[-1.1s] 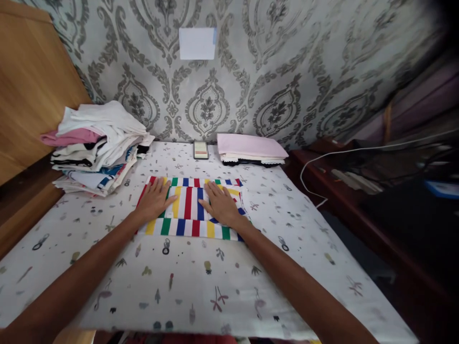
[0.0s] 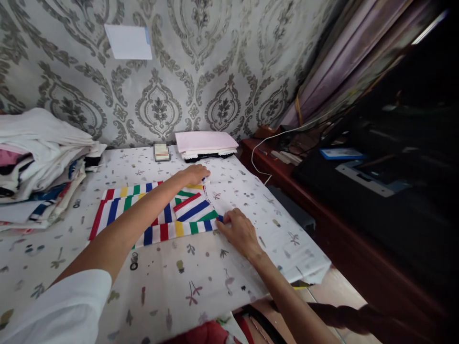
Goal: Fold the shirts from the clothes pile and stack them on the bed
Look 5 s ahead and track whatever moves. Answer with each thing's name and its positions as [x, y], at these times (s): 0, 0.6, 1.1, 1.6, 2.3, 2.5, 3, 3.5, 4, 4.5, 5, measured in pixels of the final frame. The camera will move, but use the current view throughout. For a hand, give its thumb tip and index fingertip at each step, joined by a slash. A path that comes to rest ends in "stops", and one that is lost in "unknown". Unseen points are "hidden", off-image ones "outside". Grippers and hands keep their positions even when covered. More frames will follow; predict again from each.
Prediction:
multicolor striped shirt: [159, 214] [144, 212] [136, 215] [135, 215] [139, 215] [138, 217] [137, 216] [137, 213] [113, 217] [103, 217] [100, 222]
left hand: [199, 178]/[206, 180] [163, 172]/[169, 172] [142, 183]/[149, 183] [144, 181]/[152, 178] [176, 199]/[183, 185] [180, 191]/[184, 178] [172, 176]/[175, 175] [168, 178]/[169, 174] [148, 170]/[154, 163] [111, 190]/[112, 186] [136, 200]/[147, 191]
right hand: [219, 220]/[224, 224] [176, 220]/[175, 208] [156, 238]/[143, 231] [142, 239]/[139, 230] [153, 233]/[156, 210] [151, 240]/[156, 215] [179, 227]/[184, 222] [183, 221]/[191, 226] [157, 224]/[157, 227] [114, 255]/[105, 261] [110, 252]/[106, 236]

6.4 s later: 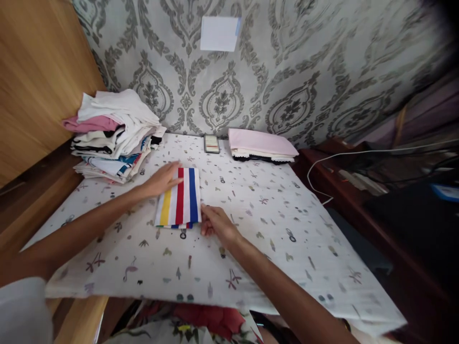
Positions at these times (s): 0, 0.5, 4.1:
multicolor striped shirt: [180, 198] [192, 197] [261, 140]
left hand: [183, 182]/[185, 169] [185, 180]/[183, 178] [128, 102]/[127, 107]
right hand: [195, 203]/[198, 217] [211, 203]/[216, 207] [203, 208]/[195, 205]

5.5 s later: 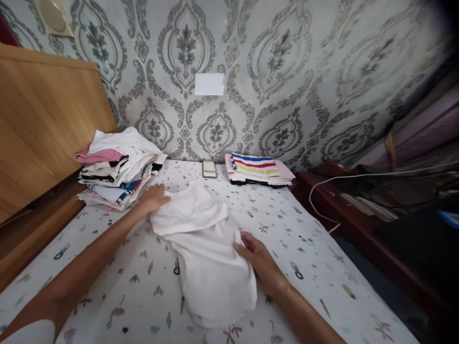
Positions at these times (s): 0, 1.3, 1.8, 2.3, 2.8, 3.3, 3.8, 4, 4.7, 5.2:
white shirt with dark zigzag: [204, 244] [284, 239] [226, 174] [214, 223] [209, 221] [215, 232] [213, 238] [209, 235] [209, 240] [209, 242]
left hand: [168, 196]/[165, 191] [193, 260]/[202, 253] unknown
right hand: [232, 241]/[230, 237] [420, 204]/[426, 200] [357, 144]/[338, 145] [287, 246]/[299, 263] [255, 232]/[258, 215] [293, 261]/[288, 261] [270, 213]/[268, 216] [255, 187]/[256, 189] [251, 235]/[247, 232] [246, 210]/[245, 212]

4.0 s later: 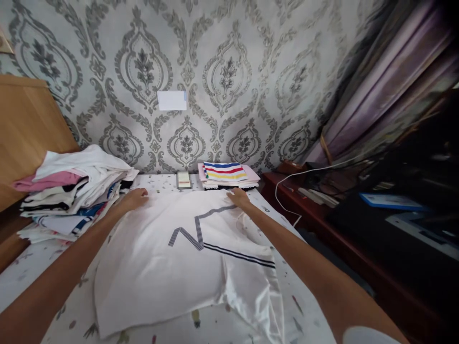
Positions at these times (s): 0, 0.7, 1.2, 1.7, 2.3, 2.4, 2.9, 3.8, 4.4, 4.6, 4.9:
white shirt with dark zigzag: [186, 250] [184, 257] [184, 260] [188, 237] [189, 247] [188, 246] [188, 246] [190, 245] [185, 241] stops
left hand: [147, 198]/[147, 198] [136, 210]/[142, 207] [143, 210]/[147, 210] [150, 185]/[146, 192] [143, 198]/[135, 203] [140, 200]/[134, 204] [133, 201]/[132, 199] [129, 199]/[130, 196] [124, 229]/[125, 228] [123, 230]/[129, 227] [126, 224]/[122, 221]
right hand: [227, 193]/[228, 195] [224, 243]/[220, 240] [218, 217]/[217, 219] [220, 164]/[218, 165] [225, 200]/[231, 198] [227, 203]/[230, 204] [231, 201]/[235, 198] [224, 209]/[219, 203] [212, 248]/[205, 239] stops

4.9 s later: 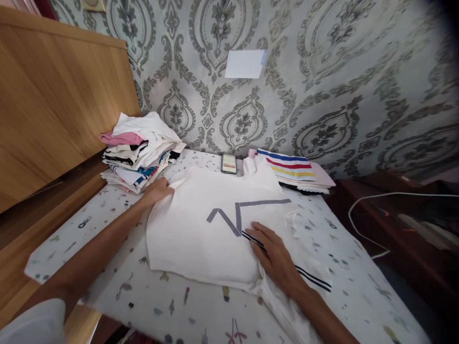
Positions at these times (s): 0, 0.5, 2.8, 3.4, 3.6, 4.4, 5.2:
right hand: [253, 242]/[246, 231] [254, 243]/[246, 231] [164, 262]/[157, 264] [161, 264]/[164, 270] [159, 273]/[158, 281] [260, 272]/[250, 264] [263, 273]/[254, 267]

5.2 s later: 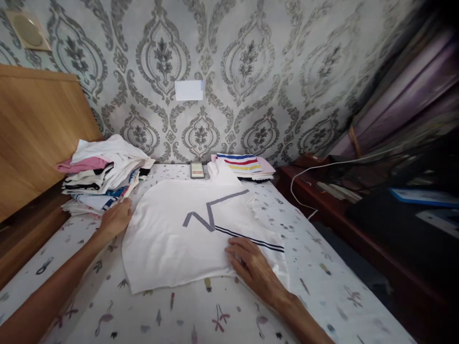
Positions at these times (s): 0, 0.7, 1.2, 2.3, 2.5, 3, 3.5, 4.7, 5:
white shirt with dark zigzag: [199, 227] [196, 233] [197, 231] [200, 229] [200, 226] [201, 230] [201, 231] [198, 237] [197, 238]
left hand: [132, 210]/[134, 208] [178, 203]/[176, 193] [164, 187]/[161, 181] [206, 272]/[217, 254] [188, 248]/[197, 233] [175, 207]/[179, 198] [172, 181]/[172, 175] [165, 199]/[165, 203] [165, 199]/[165, 202]
right hand: [233, 253]/[226, 251] [216, 216]/[213, 208] [248, 195]/[246, 188] [246, 267]/[236, 249] [241, 246]/[233, 232] [235, 198]/[232, 197] [224, 164]/[228, 160] [242, 214]/[241, 216] [248, 191]/[251, 198]

